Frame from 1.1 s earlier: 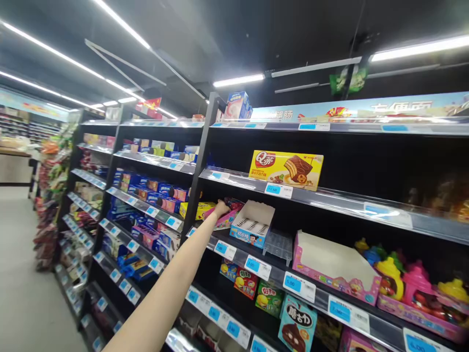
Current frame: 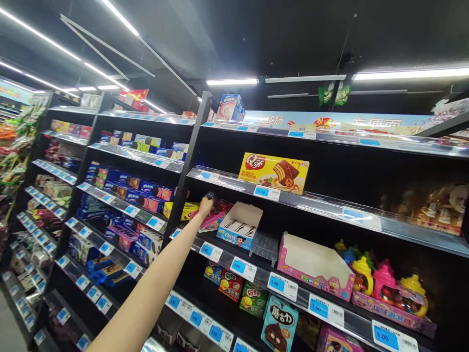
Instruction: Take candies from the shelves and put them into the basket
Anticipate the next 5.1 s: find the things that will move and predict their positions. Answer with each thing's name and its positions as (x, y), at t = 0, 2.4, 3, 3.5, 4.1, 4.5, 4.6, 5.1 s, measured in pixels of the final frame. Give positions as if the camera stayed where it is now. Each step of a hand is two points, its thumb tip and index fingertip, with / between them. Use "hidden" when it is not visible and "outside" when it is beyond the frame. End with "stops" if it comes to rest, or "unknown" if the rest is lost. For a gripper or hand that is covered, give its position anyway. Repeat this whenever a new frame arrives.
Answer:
blue dice lollipop: hidden hidden (200, 219) outside outside outside outside outside
light red dice lollipop: hidden hidden (210, 204) outside outside outside outside outside
red dice lollipop: hidden hidden (205, 210) outside outside outside outside hidden
left hand: (219, 198)/(217, 198) (227, 208)/(231, 206) (214, 210)/(212, 200) outside outside outside outside outside

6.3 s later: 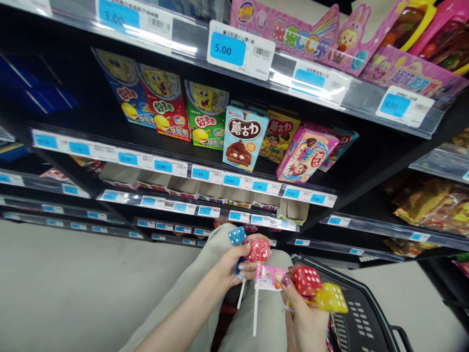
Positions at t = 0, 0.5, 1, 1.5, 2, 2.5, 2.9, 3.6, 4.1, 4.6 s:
blue dice lollipop: (237, 238) (238, 239) (240, 243) (242, 248) (241, 248) (243, 246) (248, 241) (267, 250) (278, 276) hidden
light red dice lollipop: (259, 252) (259, 254) (270, 248) (289, 249) (292, 252) (290, 249) (318, 255) (305, 295) hidden hidden
red dice lollipop: hidden hidden hidden (254, 251) hidden hidden hidden hidden (285, 291) hidden
red dice lollipop: (307, 282) (295, 271) (283, 268) (298, 272) (298, 275) (298, 270) (325, 274) (306, 316) (332, 344) (329, 322)
yellow dice lollipop: (331, 298) (315, 282) (297, 272) (316, 284) (318, 288) (316, 280) (346, 289) (316, 327) outside (346, 346)
right hand: (285, 276)/(292, 272) (281, 275)/(282, 268) (268, 281)/(274, 281) (277, 275)/(285, 256) (277, 278)/(282, 264) (281, 274)/(283, 262) (313, 277)/(314, 275) (306, 323)/(306, 329) (323, 344)/(316, 340) (331, 343)/(324, 327)

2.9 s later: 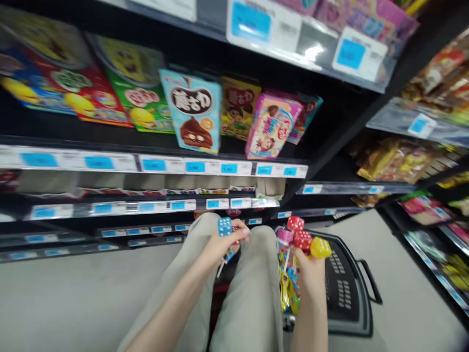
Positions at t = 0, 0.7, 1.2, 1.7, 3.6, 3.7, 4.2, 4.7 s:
blue dice lollipop: (225, 228) (248, 231) (260, 253) hidden (270, 259) (271, 264) (289, 302) (283, 289)
light red dice lollipop: (295, 225) (291, 259) hidden hidden hidden hidden hidden hidden
red dice lollipop: (303, 241) (294, 275) (313, 293) (307, 279) (321, 278) (322, 281) (315, 283) (317, 287)
yellow dice lollipop: (320, 248) (302, 282) (327, 299) (321, 294) hidden hidden hidden hidden
left hand: (250, 231)/(246, 239) (262, 238)/(265, 233) (281, 276)/(277, 273) unknown
right hand: (292, 245)/(293, 243) (294, 281)/(295, 286) (305, 296)/(300, 293) (310, 296)/(304, 284) (325, 281)/(316, 289) (328, 286)/(316, 289) (312, 300)/(313, 280) (315, 290)/(305, 286)

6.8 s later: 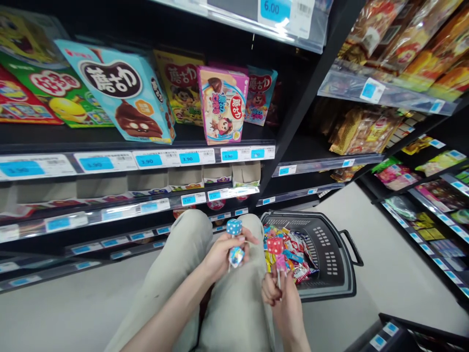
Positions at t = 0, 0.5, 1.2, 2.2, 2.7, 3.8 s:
blue dice lollipop: (234, 229) (256, 252) (249, 254) (251, 241) (257, 244) (275, 250)
red dice lollipop: (276, 246) (277, 245) (283, 257) hidden hidden hidden
left hand: (250, 241)/(254, 240) (280, 271)/(274, 268) (268, 274)/(266, 272) (261, 250)/(260, 254) (255, 261)/(260, 255) (264, 261)/(267, 254)
right hand: (287, 270)/(271, 279) (283, 275)/(271, 266) (281, 270)/(278, 274) (301, 273)/(301, 279) unknown

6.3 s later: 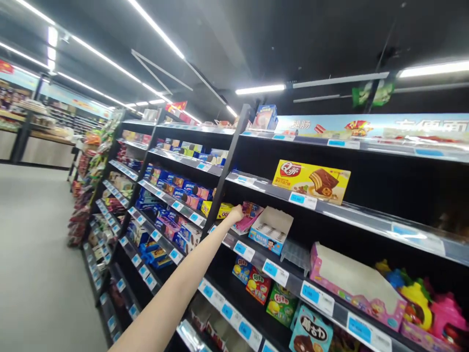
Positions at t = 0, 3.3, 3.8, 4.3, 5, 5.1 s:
purple and yellow dice lollipops: hidden (245, 213) outside hidden hidden hidden
left hand: (247, 210)/(246, 207) (256, 217)/(256, 220) unknown

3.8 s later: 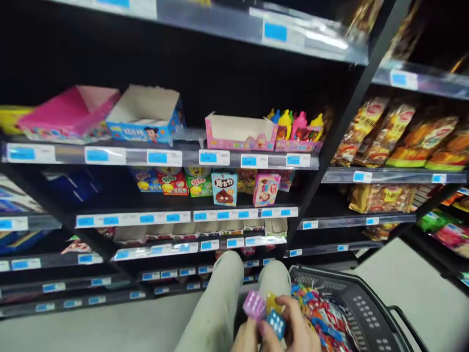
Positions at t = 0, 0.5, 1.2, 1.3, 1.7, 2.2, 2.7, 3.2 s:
blue dice lollipop: hidden hidden (304, 338) (304, 337) (299, 319) (290, 306) (288, 305) (300, 321)
purple and yellow dice lollipops: (177, 229) (270, 305) (279, 320) (279, 321) (275, 325) (265, 307) (266, 306) (269, 310)

